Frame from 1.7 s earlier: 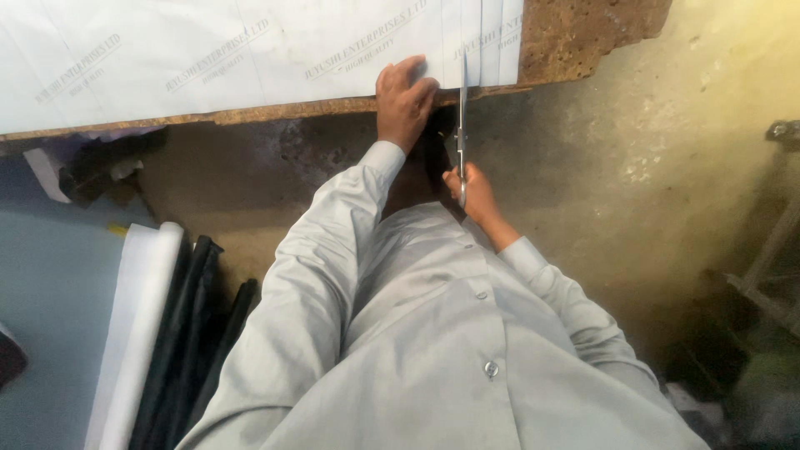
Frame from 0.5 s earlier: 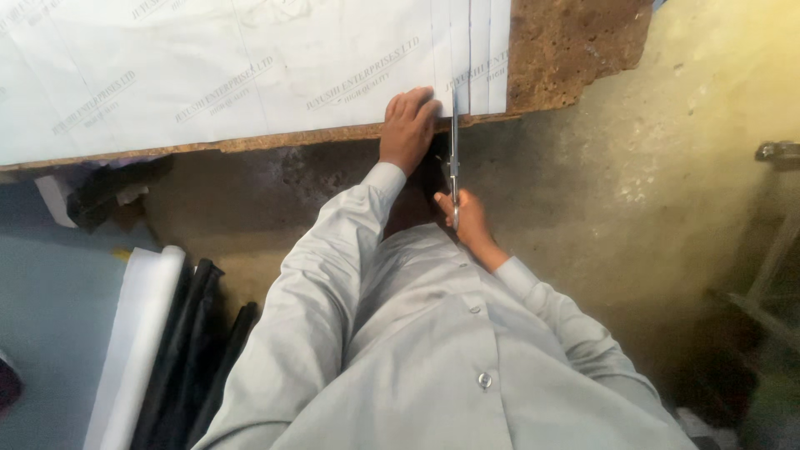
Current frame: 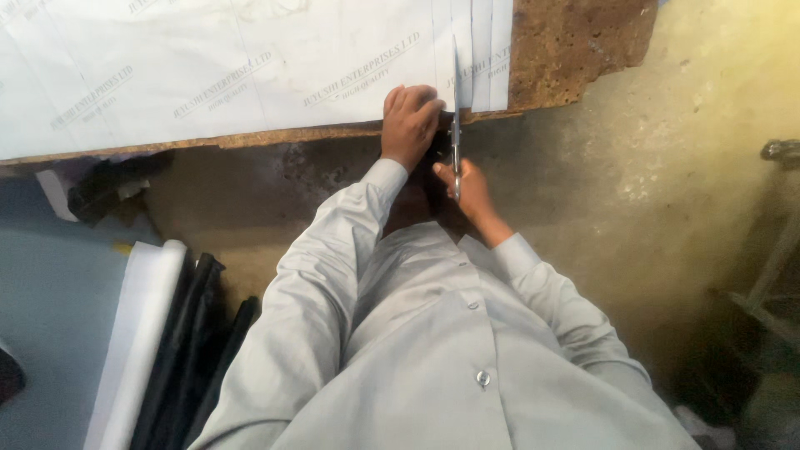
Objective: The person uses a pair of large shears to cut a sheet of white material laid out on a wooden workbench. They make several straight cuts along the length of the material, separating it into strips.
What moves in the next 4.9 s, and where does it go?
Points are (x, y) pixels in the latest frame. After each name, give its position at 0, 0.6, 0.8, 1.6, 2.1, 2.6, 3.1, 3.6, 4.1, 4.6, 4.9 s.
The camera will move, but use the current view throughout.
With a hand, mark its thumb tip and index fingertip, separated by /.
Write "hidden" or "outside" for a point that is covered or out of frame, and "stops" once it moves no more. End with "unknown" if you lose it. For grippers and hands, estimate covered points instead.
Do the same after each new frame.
large metal shears: (456, 127) (456, 132) (455, 118) (456, 79) (458, 70) (459, 26) outside outside outside outside outside
white printed sheet: (244, 67) (245, 68) (241, 64) (206, 21) (207, 20) outside outside outside outside outside outside
left hand: (437, 111)/(441, 107) (436, 113)/(442, 108) (436, 111)/(441, 108) (437, 112)/(441, 108) (436, 112)/(440, 107) (435, 114)/(440, 107) (434, 112)/(438, 107) (432, 115)/(436, 109) (435, 114)/(440, 109) (443, 41)/(438, 1) (467, 87)/(465, 43)
right hand: (434, 165)/(448, 176) (435, 166)/(449, 178) (435, 153)/(447, 166) (443, 126)/(445, 131) (441, 115)/(444, 124) (456, 79)/(447, 90) (462, 57)/(454, 73) (458, 44)/(450, 63) (432, 24)/(448, 45) (441, 44)/(454, 64) (440, 13)/(452, 38)

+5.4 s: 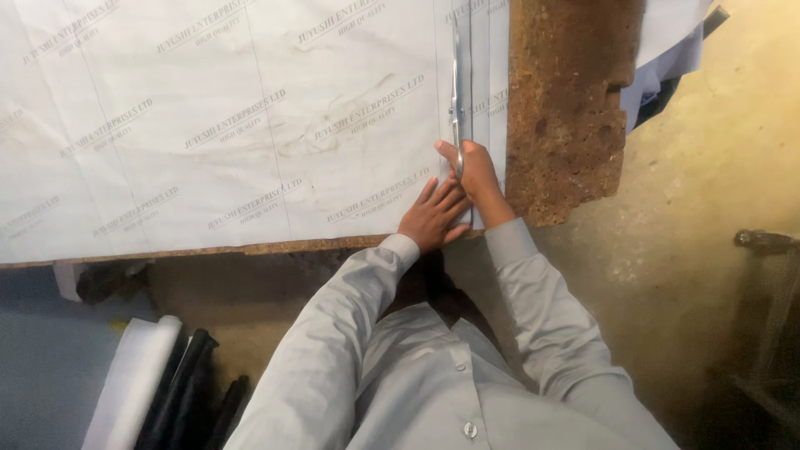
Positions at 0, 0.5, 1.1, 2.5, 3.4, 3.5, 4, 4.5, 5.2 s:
large metal shears: (455, 110) (454, 82) (452, 39) outside outside outside outside (472, 171) (454, 284)
white printed sheet: (231, 122) (231, 110) (217, 93) (195, 47) (194, 45) (195, 44) (190, 68) (198, 118) (242, 188)
left hand: (473, 230)/(472, 198) (468, 228)/(474, 196) (467, 228)/(474, 197) (465, 226)/(472, 194) (464, 227)/(471, 196) (464, 226)/(471, 195) (464, 226)/(473, 196) (427, 223)/(438, 190) (403, 225)/(395, 234)
right hand: (436, 145)/(450, 165) (437, 120)/(446, 137) (437, 83)/(445, 99) outside outside outside outside (460, 207)/(469, 215) (452, 324)/(450, 323)

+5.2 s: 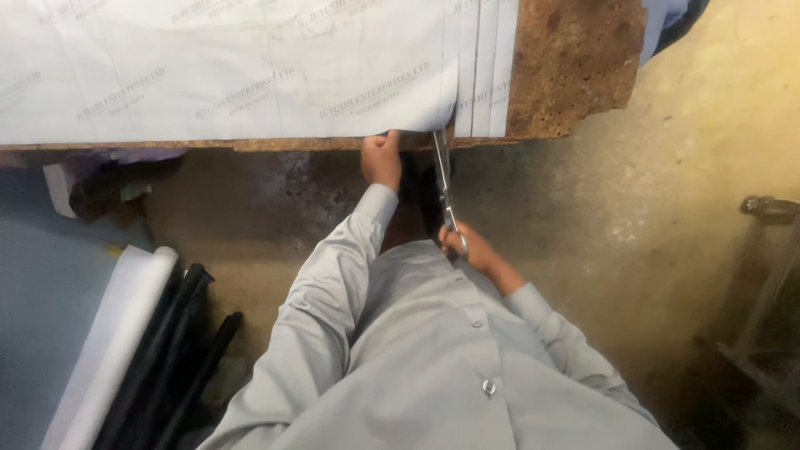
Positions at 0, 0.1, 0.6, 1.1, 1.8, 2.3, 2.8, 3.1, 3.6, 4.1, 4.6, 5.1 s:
large metal shears: (445, 196) (445, 192) (440, 178) (440, 176) (438, 176) (441, 176) (441, 159) (442, 145) (441, 136) (443, 114) (444, 86) (445, 84)
white printed sheet: (228, 70) (228, 74) (241, 79) (242, 79) (241, 77) (243, 77) (238, 70) (236, 67) (233, 59) (229, 55) (227, 50) (224, 44)
left hand: (397, 132)/(388, 144) (405, 134)/(403, 142) (429, 127)/(426, 144) (431, 126)/(429, 144) (432, 129)/(428, 146) (434, 129)/(432, 149) (433, 131)/(424, 150) (431, 130)/(422, 150) (417, 126)/(413, 150) stops
right hand: (439, 236)/(438, 238) (433, 227)/(434, 231) (425, 209)/(431, 213) (422, 207)/(428, 212) (423, 203)/(428, 212) (422, 202)/(429, 214) (424, 186)/(432, 198) (422, 171)/(433, 183) (419, 164)/(432, 179) (420, 143)/(434, 162) (420, 115)/(437, 137) (421, 115)/(437, 135)

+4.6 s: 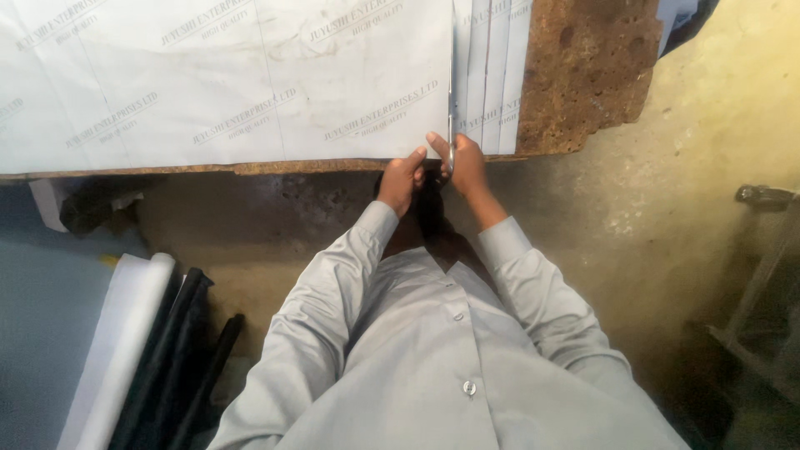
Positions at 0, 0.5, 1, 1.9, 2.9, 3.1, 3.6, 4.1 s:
large metal shears: (451, 105) (452, 102) (455, 71) (456, 41) outside outside outside outside
white printed sheet: (226, 81) (223, 74) (220, 69) (212, 54) (200, 28) (204, 28) outside outside
left hand: (424, 145)/(419, 178) (424, 145)/(421, 177) (424, 145)/(421, 176) (423, 148)/(419, 178) (450, 150)/(441, 164) (451, 88)/(442, 44) (471, 123)/(472, 83) (468, 122)/(473, 80)
right hand: (427, 135)/(444, 156) (428, 134)/(444, 153) (430, 98)/(447, 125) (433, 76)/(453, 99) (437, 31)/(458, 60) (436, 33)/(451, 66) outside/(447, 34) outside

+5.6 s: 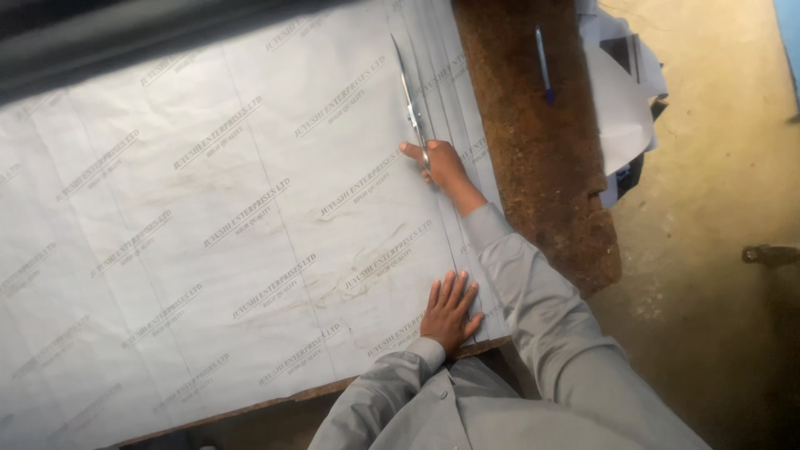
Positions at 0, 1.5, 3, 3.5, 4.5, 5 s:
large metal shears: (412, 115) (400, 61) (477, 291) (405, 449) (352, 402) (352, 408)
white printed sheet: (219, 231) (206, 224) (195, 327) (195, 327) (220, 376) (224, 385)
left hand: (483, 314)/(478, 283) (482, 313)/(478, 283) (430, 330)/(428, 320) (325, 393)/(328, 384) (329, 363)/(334, 369) (326, 373)/(331, 381)
right hand: (403, 146)/(421, 161) (389, 91)/(406, 107) (470, 325)/(485, 331) outside (343, 435)/(356, 438) (343, 442)/(354, 444)

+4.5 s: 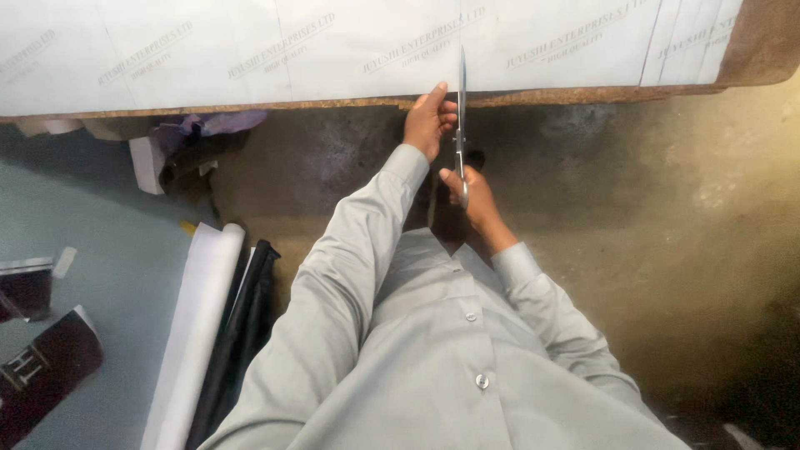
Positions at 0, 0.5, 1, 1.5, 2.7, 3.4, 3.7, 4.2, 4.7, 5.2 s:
large metal shears: (460, 138) (461, 140) (458, 137) (458, 133) (462, 72) (460, 31) (461, 26) outside outside outside
white printed sheet: (322, 50) (332, 54) (331, 55) (327, 51) (312, 29) outside outside outside outside outside
left hand: (445, 83)/(445, 98) (445, 87)/(445, 103) (445, 88)/(446, 104) (441, 87)/(438, 113) (444, 90)/(438, 107) (441, 91)/(434, 110) (441, 94)/(434, 113) (440, 91)/(432, 122) stops
right hand: (442, 169)/(451, 181) (444, 174)/(452, 182) (439, 171)/(451, 188) (435, 165)/(447, 178) (436, 103)/(450, 124) (438, 73)/(451, 95) (437, 65)/(450, 88) (437, 33)/(451, 60) outside/(453, 22) outside

